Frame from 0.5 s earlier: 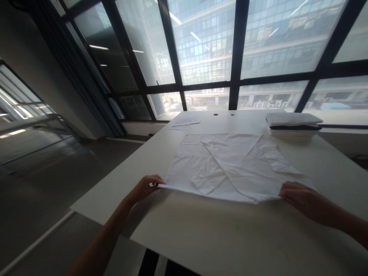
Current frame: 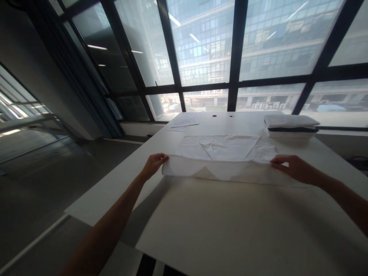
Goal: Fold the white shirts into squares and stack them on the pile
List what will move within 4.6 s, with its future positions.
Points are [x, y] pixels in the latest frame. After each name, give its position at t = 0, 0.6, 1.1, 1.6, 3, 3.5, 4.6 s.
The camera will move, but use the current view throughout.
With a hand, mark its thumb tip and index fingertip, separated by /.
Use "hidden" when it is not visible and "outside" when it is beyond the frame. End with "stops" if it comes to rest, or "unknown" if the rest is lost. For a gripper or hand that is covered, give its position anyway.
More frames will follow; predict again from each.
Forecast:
left hand: [169, 158]/[166, 162] [177, 158]/[176, 160] [177, 156]/[175, 159] [209, 176]/[211, 165] [194, 162]/[197, 156] unknown
right hand: [271, 166]/[269, 168] [257, 161]/[257, 164] [257, 158]/[257, 160] [257, 159]/[256, 160] [250, 159]/[247, 157] [236, 169]/[234, 158] [262, 168]/[255, 158]

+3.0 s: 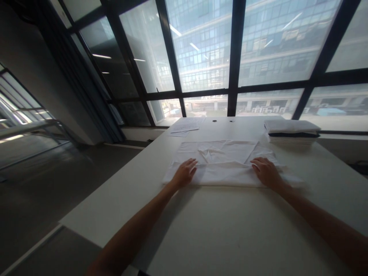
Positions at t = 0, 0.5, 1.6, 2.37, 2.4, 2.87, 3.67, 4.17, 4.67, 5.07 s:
white shirt: [222, 163] [222, 163] [221, 163] [221, 174] [221, 174] [222, 177] [222, 173] [224, 181] [223, 181] [227, 181]
right hand: [252, 166]/[248, 164] [237, 176]/[235, 165] [265, 175]/[257, 164] [277, 187]/[267, 175] [275, 182]/[266, 172] [256, 153]/[252, 148] [260, 145]/[257, 145] [273, 167]/[267, 168] [274, 170]/[270, 170] [273, 172]/[258, 166]

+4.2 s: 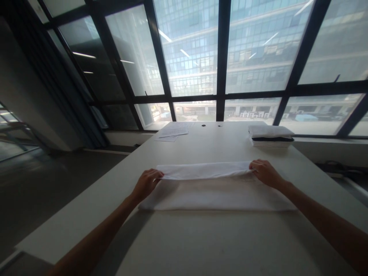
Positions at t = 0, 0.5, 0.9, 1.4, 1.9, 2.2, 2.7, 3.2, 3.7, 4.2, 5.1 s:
left hand: [162, 177]/[163, 179] [165, 189]/[167, 188] [197, 184]/[204, 177] [207, 183]/[217, 178] [165, 183]/[177, 176] [162, 177]/[173, 172] [164, 158]/[170, 154] [160, 169]/[169, 165] [164, 187]/[172, 175] [216, 179]/[216, 169] [161, 169]/[163, 164]
right hand: [255, 170]/[251, 171] [257, 172]/[253, 173] [256, 175]/[243, 169] [235, 185]/[225, 178] [237, 182]/[229, 175] [245, 178]/[235, 171] [239, 153]/[233, 152] [243, 167]/[234, 164] [242, 174]/[233, 171] [221, 170]/[220, 162] [246, 165]/[246, 159]

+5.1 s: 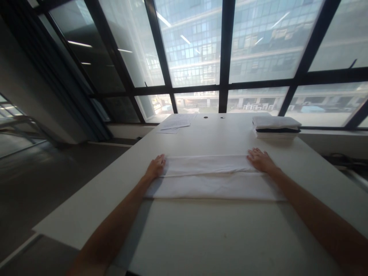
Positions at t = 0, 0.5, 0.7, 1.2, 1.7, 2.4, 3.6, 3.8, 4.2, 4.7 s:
white shirt: [213, 177] [213, 177] [213, 177] [213, 177] [213, 177] hidden [203, 176] [199, 175] stops
left hand: [163, 160]/[165, 155] [162, 165]/[161, 162] [161, 165]/[161, 159] [168, 161]/[168, 156] [231, 169]/[230, 159] [235, 173]/[238, 167] [221, 150]/[227, 151] [220, 151]/[227, 156] [223, 158]/[223, 155] [218, 159]/[217, 149]
right hand: [249, 156]/[249, 151] [249, 156]/[249, 153] [249, 156]/[249, 152] [246, 157]/[244, 151] [232, 164]/[231, 156] unknown

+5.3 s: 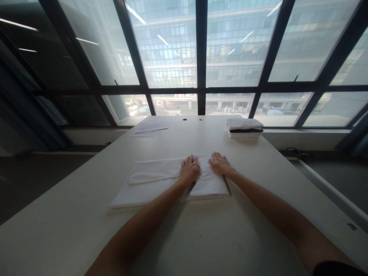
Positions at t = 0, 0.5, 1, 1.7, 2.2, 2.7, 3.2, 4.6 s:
white shirt: [175, 179] [175, 179] [175, 179] [175, 179] [175, 179] [175, 179] [169, 185] [189, 180]
left hand: [198, 165]/[199, 158] [199, 164]/[199, 159] [205, 169]/[207, 163] [195, 163]/[196, 157] [203, 174]/[206, 163] [158, 172]/[158, 164] [134, 176]/[134, 174] [184, 182]/[183, 180]
right hand: [211, 160]/[211, 154] [196, 196]/[196, 177] [207, 176]/[201, 177] [188, 217]/[183, 194] [202, 178]/[199, 165] [200, 184]/[200, 172] stops

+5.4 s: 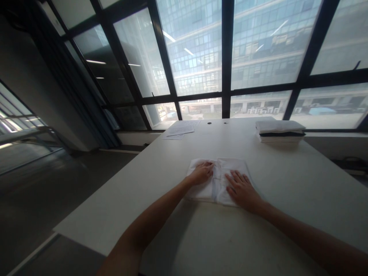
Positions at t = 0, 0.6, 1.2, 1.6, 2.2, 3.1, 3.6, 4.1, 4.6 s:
white shirt: [217, 181] [217, 181] [217, 181] [217, 181] [219, 181] [208, 177] [199, 179] [196, 181] [197, 184]
left hand: [213, 170]/[217, 165] [214, 170]/[213, 161] [203, 162]/[203, 157] [211, 170]/[211, 162] [225, 177]/[221, 167] [211, 176]/[217, 169] [193, 165]/[198, 168] [187, 174]/[187, 170] [193, 160]/[193, 161]
right hand: [229, 187]/[226, 175] [220, 192]/[213, 181] [209, 219]/[201, 200] [209, 212]/[201, 204] [244, 171]/[247, 174] [209, 157]/[211, 157] [196, 180]/[193, 169] [218, 199]/[200, 184] [218, 202]/[197, 188]

